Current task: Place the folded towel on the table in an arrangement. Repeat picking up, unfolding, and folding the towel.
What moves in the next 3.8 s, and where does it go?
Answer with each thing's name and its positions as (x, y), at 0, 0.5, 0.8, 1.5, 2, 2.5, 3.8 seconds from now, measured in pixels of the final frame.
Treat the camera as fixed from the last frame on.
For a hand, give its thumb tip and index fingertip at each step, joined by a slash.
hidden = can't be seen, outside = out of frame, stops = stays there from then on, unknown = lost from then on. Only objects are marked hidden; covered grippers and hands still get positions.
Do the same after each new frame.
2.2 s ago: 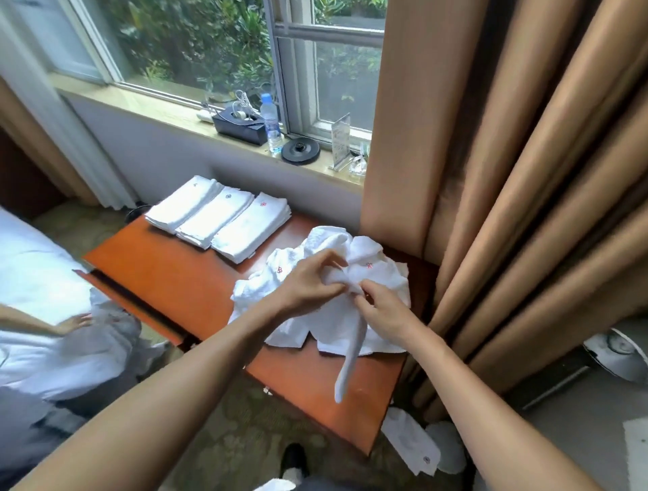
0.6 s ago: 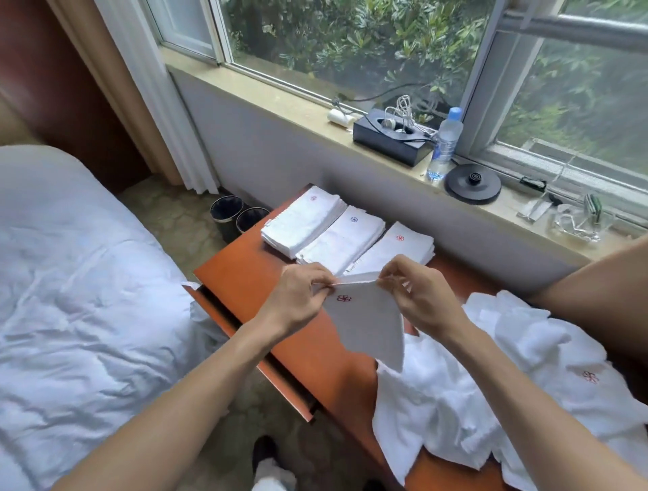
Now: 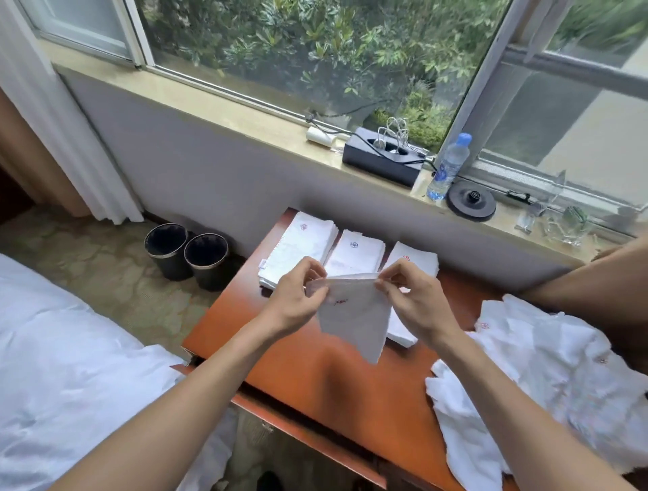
white towel with red flower: (354, 312) (364, 296) (362, 275) (349, 258) (350, 270) stops
left hand: (323, 289)/(322, 281) (342, 266)/(343, 263) (335, 244)/(339, 240) (349, 210)/(355, 209) (343, 250)/(347, 239) (327, 277)/(332, 264) (414, 416)/(430, 397)
right hand: (378, 285)/(382, 285) (374, 252)/(376, 253) (379, 244)/(383, 242) (389, 221)/(390, 218) (364, 272)/(366, 263) (364, 279)/(364, 267) (444, 446)/(459, 427)

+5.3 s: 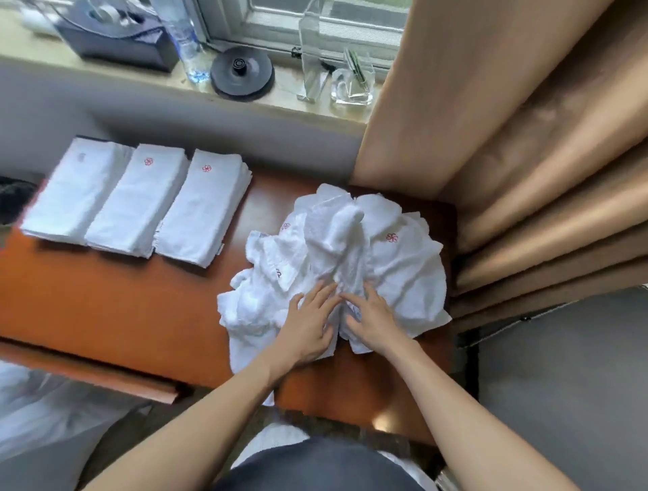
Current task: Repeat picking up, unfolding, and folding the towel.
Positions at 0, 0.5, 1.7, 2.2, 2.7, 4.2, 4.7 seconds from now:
white towel with purple flower: (336, 243) (338, 264) (428, 239) (445, 233) (422, 297) (494, 400) (541, 408)
left hand: (328, 320)/(340, 294) (351, 312)/(356, 274) (408, 200)/(386, 209) (430, 209)/(412, 214) (454, 274)/(434, 251) (544, 365)/(531, 375) (587, 366)/(556, 357)
right hand: (347, 315)/(341, 292) (367, 311)/(362, 294) (541, 175)/(518, 182) (527, 192)/(528, 184) (458, 281)/(454, 265) (580, 391)/(578, 369) outside

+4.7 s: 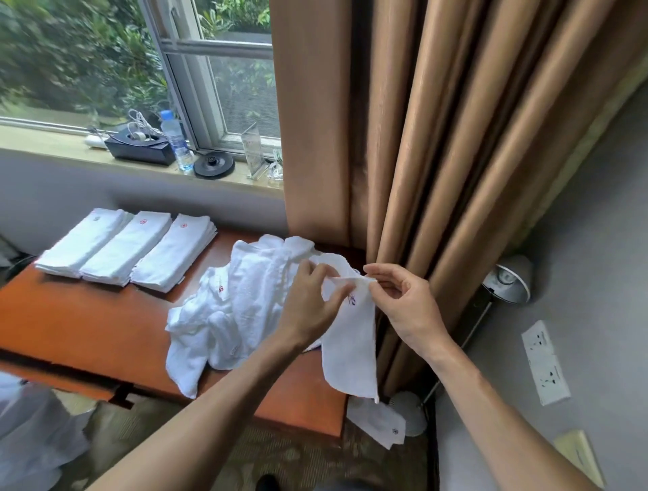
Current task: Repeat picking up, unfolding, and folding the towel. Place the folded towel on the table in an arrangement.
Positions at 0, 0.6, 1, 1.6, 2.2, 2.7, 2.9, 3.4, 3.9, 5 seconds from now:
white towel with purple flower: (350, 336) (344, 308) (318, 333) (204, 333) (28, 372) outside outside outside outside (85, 254)
left hand: (349, 283)/(337, 282) (325, 279)/(318, 264) (310, 279)/(304, 279) (147, 304)/(133, 311) outside outside outside outside outside (80, 207)/(80, 210)
right hand: (370, 283)/(365, 270) (389, 276)/(385, 265) (345, 284)/(346, 278) (198, 282)/(189, 277) (22, 316)/(21, 319) outside outside outside outside (109, 207)/(98, 207)

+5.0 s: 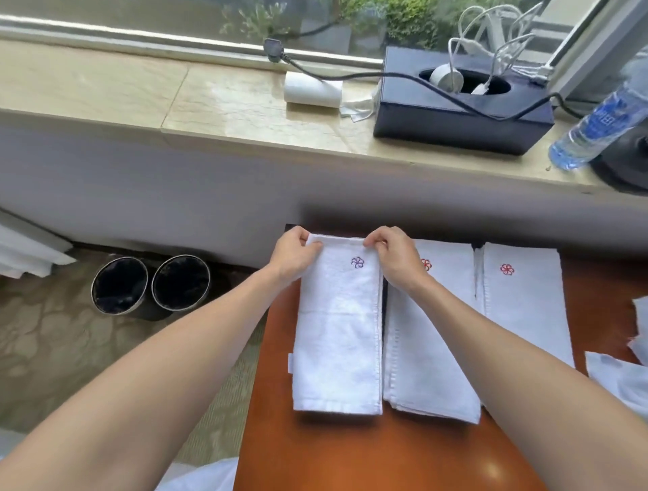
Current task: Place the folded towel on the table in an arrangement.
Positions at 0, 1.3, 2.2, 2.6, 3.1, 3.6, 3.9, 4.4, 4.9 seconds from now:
white towel with purple flower: (339, 324) (339, 310) (318, 306) stops
left hand: (316, 243)/(309, 245) (310, 376)/(311, 336) outside outside outside outside outside outside outside
right hand: (382, 244)/(364, 248) (370, 386)/(365, 359) outside outside outside outside outside outside outside

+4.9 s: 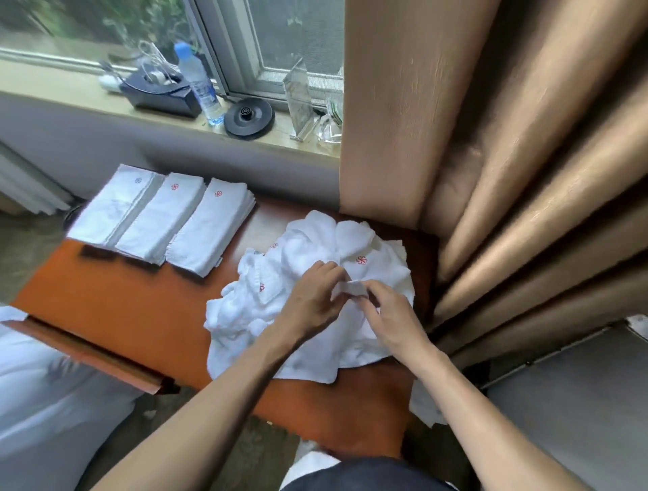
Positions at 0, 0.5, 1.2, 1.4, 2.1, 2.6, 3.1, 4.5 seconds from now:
white towel with dark red flower: (329, 319) (402, 329) (434, 355) (449, 356) (461, 363) (481, 392) (442, 371) (457, 373)
left hand: (349, 291)/(343, 288) (427, 280)/(448, 273) (391, 306)/(385, 307) (411, 324)/(396, 336) (462, 353)/(457, 361) (476, 360)/(472, 364) (423, 352)/(432, 351) (455, 361)/(501, 357)
right hand: (357, 295)/(352, 293) (439, 324)/(437, 309) (501, 341)/(525, 347) (494, 344)/(504, 345) (484, 362)/(481, 345) (487, 366)/(498, 357) (492, 357)/(512, 360) (467, 347)/(461, 325)

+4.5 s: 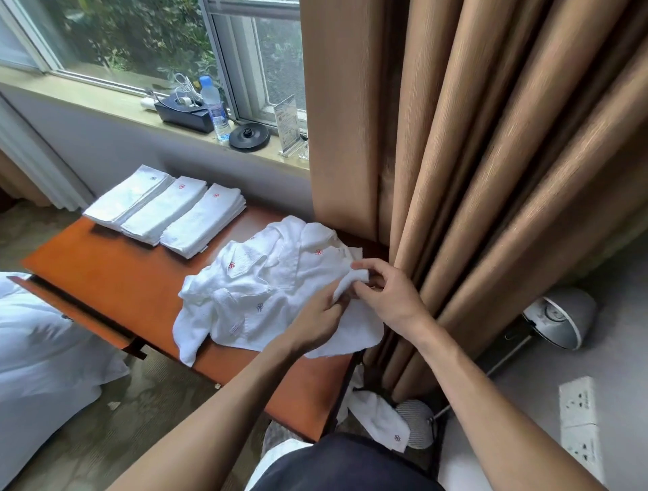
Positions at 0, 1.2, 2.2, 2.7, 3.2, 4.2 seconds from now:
white towel with dark red flower: (351, 314) (337, 320) (352, 297) (351, 295) (268, 304) (51, 249)
left hand: (343, 292)/(368, 283) (328, 305)/(331, 298) (316, 259)/(331, 246) (305, 277)/(322, 261) (223, 284)/(244, 267) (29, 221)/(38, 210)
right hand: (354, 285)/(351, 268) (335, 345)/(340, 297) (386, 262)/(386, 241) (383, 269)/(374, 262) (301, 265)/(299, 265) (102, 214)/(86, 216)

